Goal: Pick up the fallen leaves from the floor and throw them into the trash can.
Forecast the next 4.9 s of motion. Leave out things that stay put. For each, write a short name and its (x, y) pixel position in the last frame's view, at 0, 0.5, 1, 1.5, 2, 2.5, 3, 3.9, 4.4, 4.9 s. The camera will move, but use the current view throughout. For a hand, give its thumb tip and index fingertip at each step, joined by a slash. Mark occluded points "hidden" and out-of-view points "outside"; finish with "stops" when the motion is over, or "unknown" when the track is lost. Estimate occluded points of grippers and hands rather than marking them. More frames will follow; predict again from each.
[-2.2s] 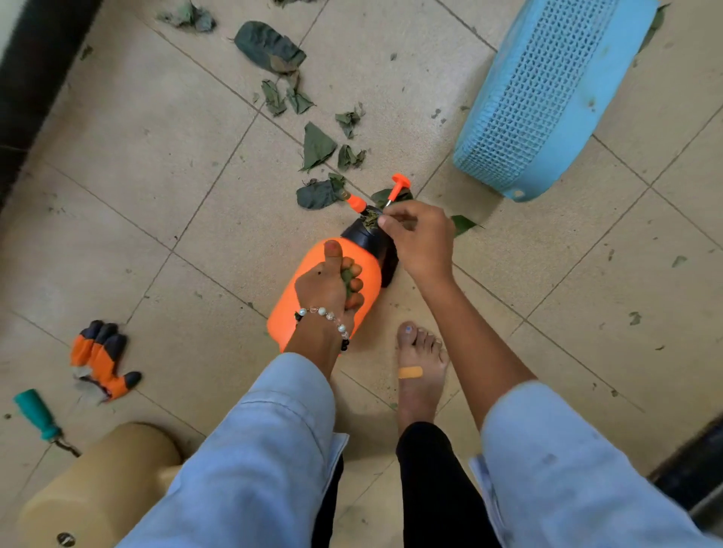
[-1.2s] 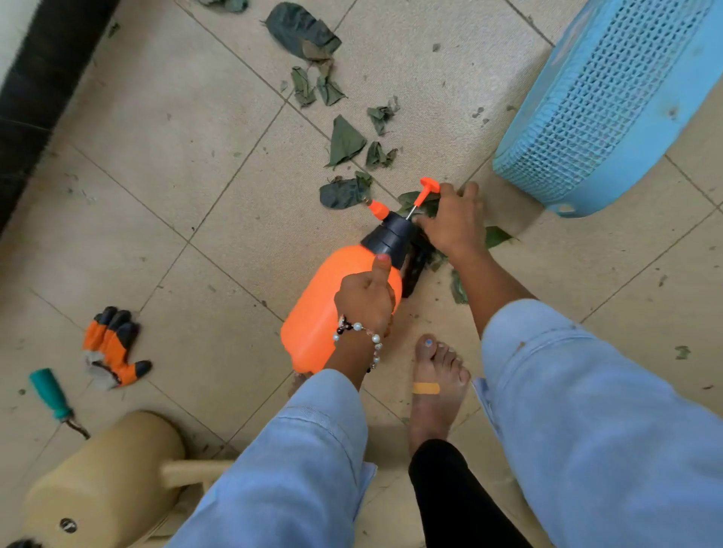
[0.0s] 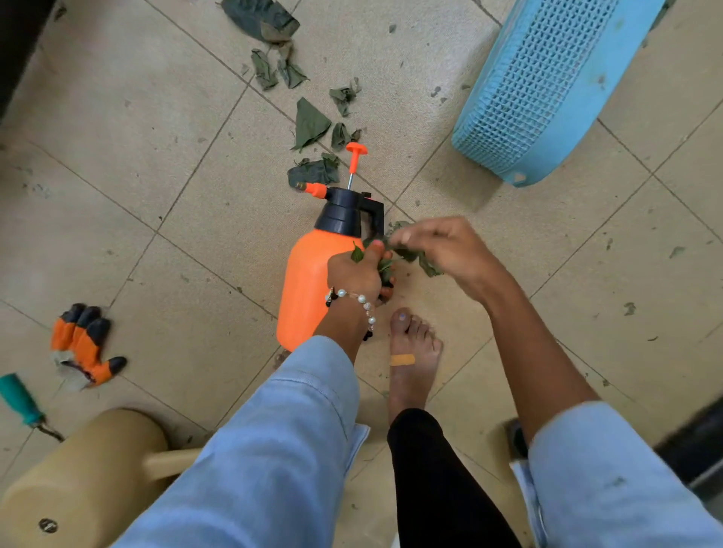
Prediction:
bunch of green leaves: (382, 262) (352, 242) (373, 274) (369, 274) (373, 264) (378, 313) hidden hidden hidden hidden
left hand: (375, 245)/(383, 267) (334, 227)/(328, 252) (367, 253)/(358, 270) (369, 248)/(356, 260) (365, 234)/(354, 252) (374, 279)/(364, 305) unknown
right hand: (410, 234)/(402, 231) (405, 253)/(404, 240) (418, 274)/(425, 237) (428, 237)/(432, 213) (414, 254)/(413, 247) (445, 279)/(446, 266) unknown

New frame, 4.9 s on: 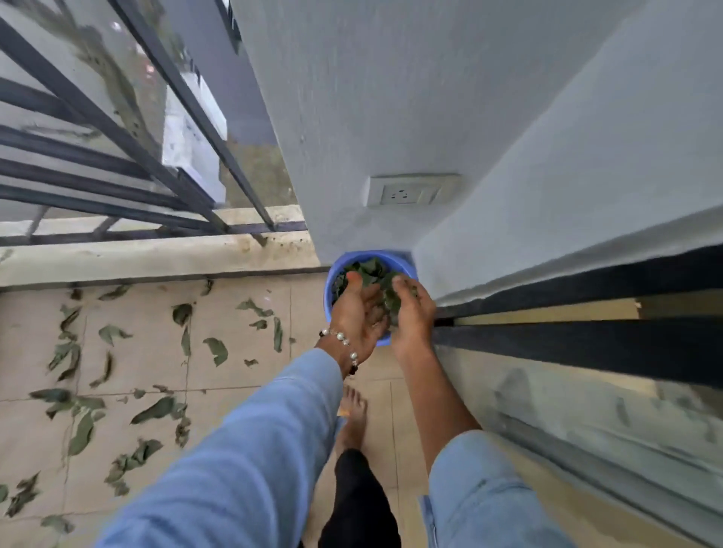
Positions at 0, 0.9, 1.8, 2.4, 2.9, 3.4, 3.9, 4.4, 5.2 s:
left hand: (356, 276)/(387, 292) (322, 297)/(339, 310) outside outside outside unknown
right hand: (391, 282)/(391, 279) (391, 323)/(381, 321) outside outside outside unknown

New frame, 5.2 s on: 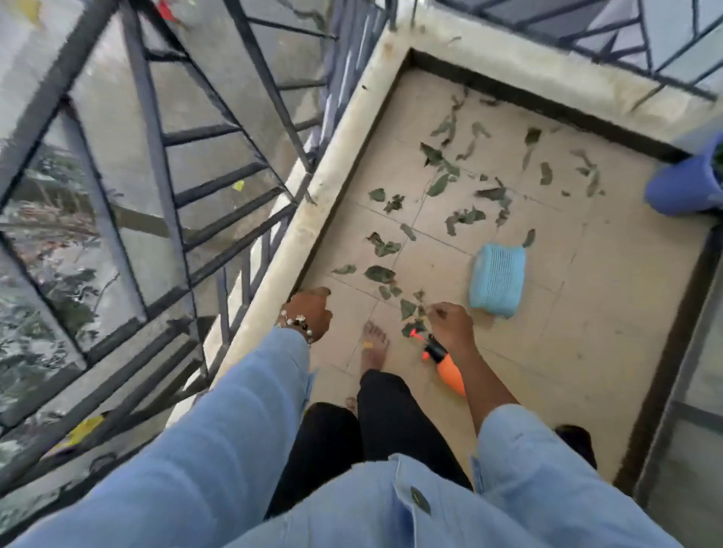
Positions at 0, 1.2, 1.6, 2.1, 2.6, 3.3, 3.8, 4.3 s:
bunch of crumpled green leaves: (411, 329) (413, 321) (379, 304) (376, 306) (381, 310) (373, 309) (368, 309) (360, 311)
left hand: (326, 310)/(326, 287) (385, 308)/(384, 310) (382, 305)/(387, 313) (374, 308)/(375, 297) (380, 314)/(385, 309) (349, 286)/(351, 296) (363, 291)/(371, 298) (354, 298)/(359, 303)
right hand: (432, 313)/(427, 315) (408, 333)/(406, 328) (390, 315)/(388, 311) (405, 313)/(409, 305) (384, 315)/(377, 307) (385, 293)/(392, 277) (381, 288)/(379, 282) (382, 308)/(381, 303)

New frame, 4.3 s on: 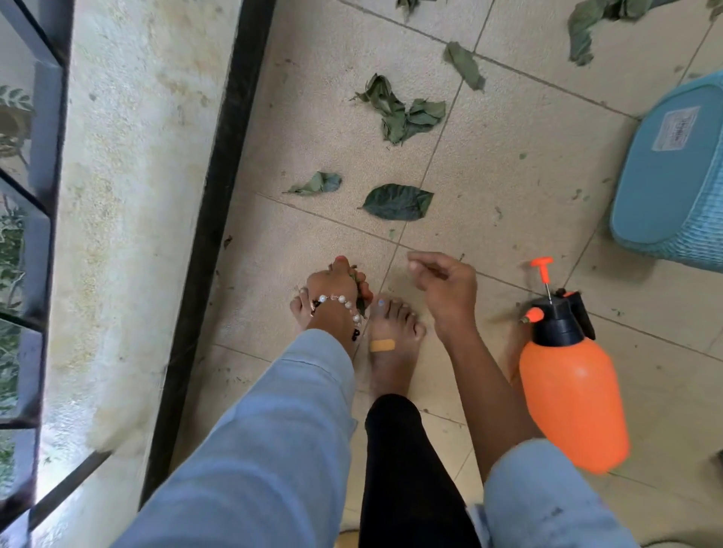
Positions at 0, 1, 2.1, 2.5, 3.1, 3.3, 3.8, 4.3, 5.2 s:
bunch of crumpled green leaves: (358, 289) (291, 244) (295, 134) (294, 134) (307, 111) (305, 117) (341, 40) outside (345, 22)
large dark green leaf: (396, 202) (317, 207) hidden hidden hidden hidden hidden hidden hidden
left hand: (341, 259)/(355, 274) (272, 226)/(283, 219) (292, 79)/(304, 109) (306, 108)/(310, 109) (312, 80)/(318, 86) (318, 92)/(321, 93) outside/(350, 24) outside outside
right hand: (409, 276)/(407, 266) (315, 191)/(298, 162) (404, 92)/(387, 75) (375, 122)/(372, 124) (375, 77)/(367, 66) (409, 124)/(409, 101) outside outside outside

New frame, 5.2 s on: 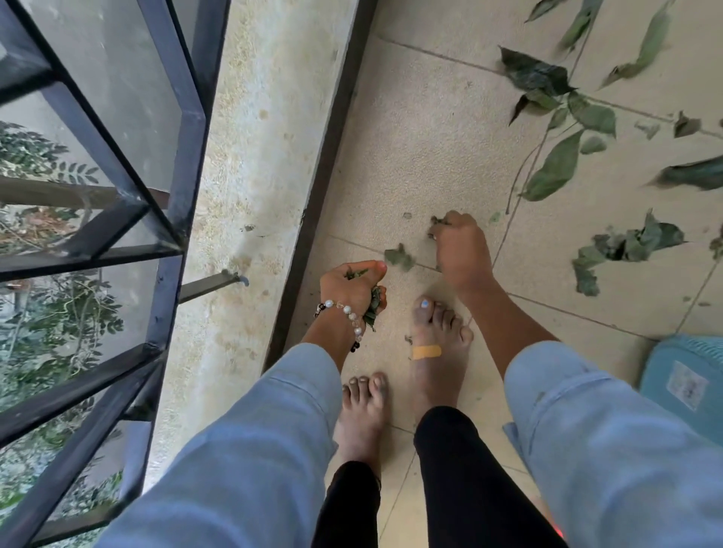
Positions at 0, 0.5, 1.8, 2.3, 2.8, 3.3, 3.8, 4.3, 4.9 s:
bunch of crumpled green leaves: (371, 302) (367, 305) (389, 327) (541, 316) (578, 231) (576, 220) outside hidden hidden
cluster of wilted leaves: (624, 246) (624, 246) (624, 246) (624, 246) (621, 249) (596, 253) outside hidden hidden
left hand: (381, 267)/(379, 271) (362, 253)/(373, 275) (403, 301)/(400, 307) (562, 270)/(559, 272) (603, 209)/(610, 202) (595, 200)/(606, 194) outside unknown
right hand: (442, 243)/(437, 234) (384, 295)/(371, 275) (485, 302)/(478, 289) (569, 320)/(546, 315) (617, 280)/(681, 226) (620, 254)/(615, 248) outside unknown

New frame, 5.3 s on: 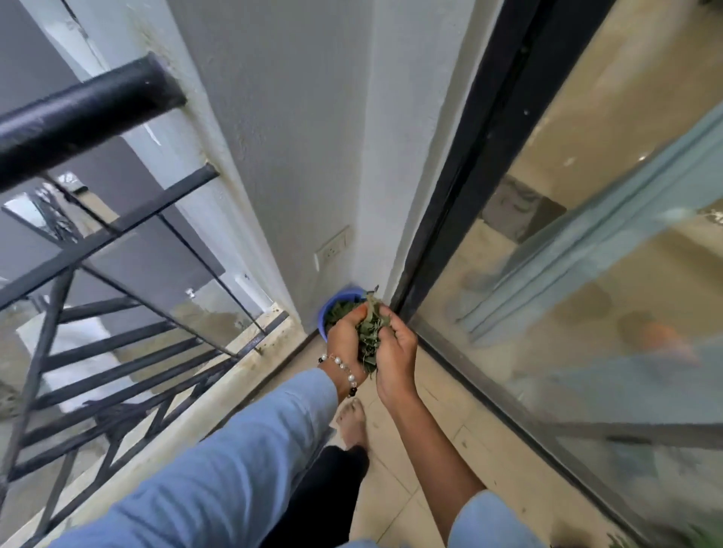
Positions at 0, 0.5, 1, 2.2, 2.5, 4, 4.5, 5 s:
bunch of crumpled green leaves: (369, 331) (356, 297) (347, 311) hidden hidden hidden hidden hidden
small dried leaves: (309, 524) (309, 524) (309, 524) (309, 524) (309, 524) (309, 524) (308, 523) (293, 519)
left hand: (366, 309)/(379, 309) (347, 286)/(353, 293) (342, 306)/(342, 304) (314, 442)/(312, 429) outside outside outside outside
right hand: (378, 332)/(370, 304) (365, 302)/(353, 285) (354, 307)/(347, 300) (342, 382)/(336, 388) (314, 490)/(308, 500) outside (304, 532)/(278, 535) (288, 528)/(284, 536)

